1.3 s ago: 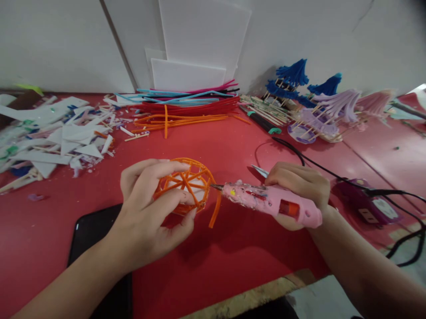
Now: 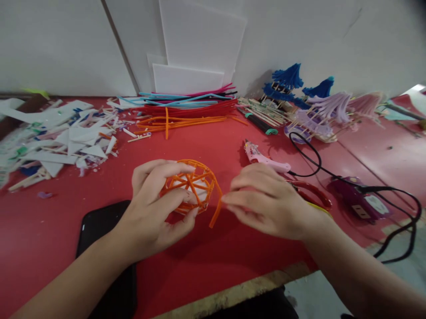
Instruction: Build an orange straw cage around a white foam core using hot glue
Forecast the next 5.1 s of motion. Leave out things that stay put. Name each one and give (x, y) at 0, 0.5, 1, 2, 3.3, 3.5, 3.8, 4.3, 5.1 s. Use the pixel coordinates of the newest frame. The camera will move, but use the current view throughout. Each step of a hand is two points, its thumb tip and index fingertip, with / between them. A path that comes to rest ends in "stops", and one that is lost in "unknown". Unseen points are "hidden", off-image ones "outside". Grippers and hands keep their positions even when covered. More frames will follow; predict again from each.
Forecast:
left hand: (191, 201)/(192, 204) (194, 202)/(193, 206) (195, 203)/(195, 204) (194, 203)/(197, 202) (194, 208)/(199, 205) stops
right hand: (238, 199)/(228, 201) (234, 208)/(229, 220) (220, 217)/(219, 227) (214, 214)/(210, 214) (217, 213)/(212, 220) (215, 210)/(210, 208) (215, 210)/(210, 207) (216, 208)/(212, 204) (230, 196)/(223, 199)

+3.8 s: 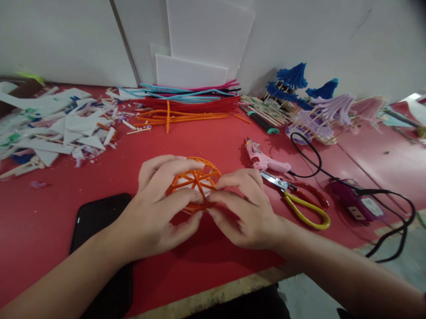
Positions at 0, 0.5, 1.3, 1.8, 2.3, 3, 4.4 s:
right hand: (216, 206)/(211, 202) (216, 204)/(212, 200) (232, 192)/(225, 195) (237, 190)/(227, 193) (233, 192)/(224, 197) (236, 190)/(227, 192) (248, 173)/(254, 181)

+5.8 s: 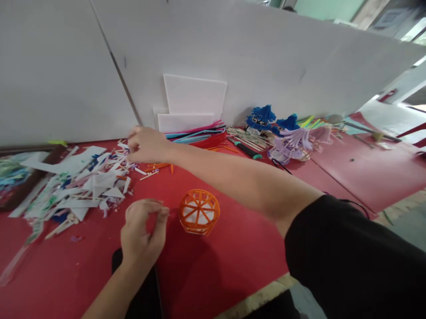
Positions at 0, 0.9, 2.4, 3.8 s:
orange cage with white foam base: (199, 212) (204, 219) stops
left hand: (163, 209)/(164, 216) (215, 235)/(204, 197) (206, 224)/(200, 197) (207, 225)/(200, 199)

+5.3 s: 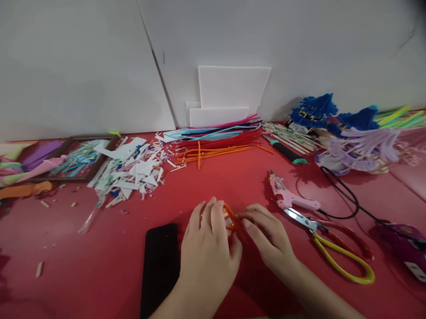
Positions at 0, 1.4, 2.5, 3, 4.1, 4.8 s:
orange cage with white foam base: (225, 223) (219, 244) (224, 248) (229, 254) (231, 264) (228, 263)
left hand: (224, 231)/(223, 204) (178, 199)/(177, 197) (219, 223)/(225, 219) (223, 225)/(228, 223) (220, 234)/(229, 232) (204, 245)/(206, 250)
right hand: (245, 221)/(236, 223) (244, 230)/(247, 241) (238, 237)/(236, 230) (240, 233)/(231, 228) (241, 235)/(230, 237) (239, 234)/(231, 222)

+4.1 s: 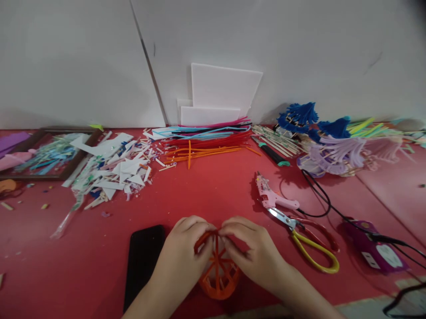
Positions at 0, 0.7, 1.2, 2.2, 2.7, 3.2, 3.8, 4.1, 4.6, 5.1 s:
orange cage with white foam base: (218, 264) (216, 263) (215, 260) (211, 244) (211, 243) (206, 246) (206, 249) (205, 253) (201, 246) (195, 254)
left hand: (208, 235)/(217, 233) (192, 247)/(194, 252) (136, 233)/(141, 247) (167, 199)/(166, 199) (154, 191)/(154, 177) (210, 228)/(212, 219) (209, 227)/(209, 222) (213, 233)/(212, 227) (209, 236)/(207, 233) (202, 228)/(200, 227)
right hand: (228, 236)/(218, 238) (227, 235)/(219, 223) (228, 233)/(221, 226) (224, 222)/(219, 218) (224, 224)/(220, 220) (223, 230)/(220, 228) (220, 231)/(217, 228) (224, 238)/(218, 236) (222, 246)/(217, 247) (214, 236)/(210, 232)

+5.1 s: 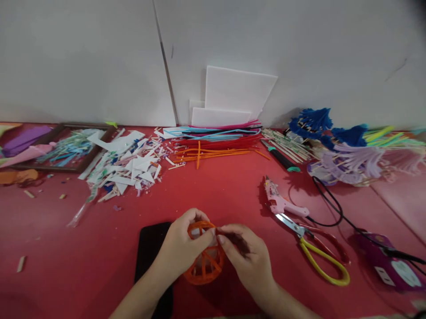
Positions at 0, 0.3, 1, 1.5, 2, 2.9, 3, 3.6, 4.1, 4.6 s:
orange cage with white foam base: (203, 253) (205, 250) (206, 251) (205, 252) (205, 253) (212, 255) (212, 255) (213, 257) (216, 240) (217, 248)
left hand: (211, 228)/(208, 226) (212, 227)/(209, 225) (212, 228)/(214, 227) (213, 230)/(210, 221) (214, 229)/(211, 222) (199, 212)/(205, 214) (202, 213)/(208, 213) (211, 228)/(215, 222) (208, 224)/(208, 218) (212, 226)/(213, 221)
right hand: (223, 236)/(219, 232) (227, 232)/(223, 229) (219, 229)/(217, 223) (223, 234)/(217, 235) (225, 237)/(216, 236) (226, 232)/(220, 229) (226, 232)/(220, 229) (293, 208)/(281, 193) unknown

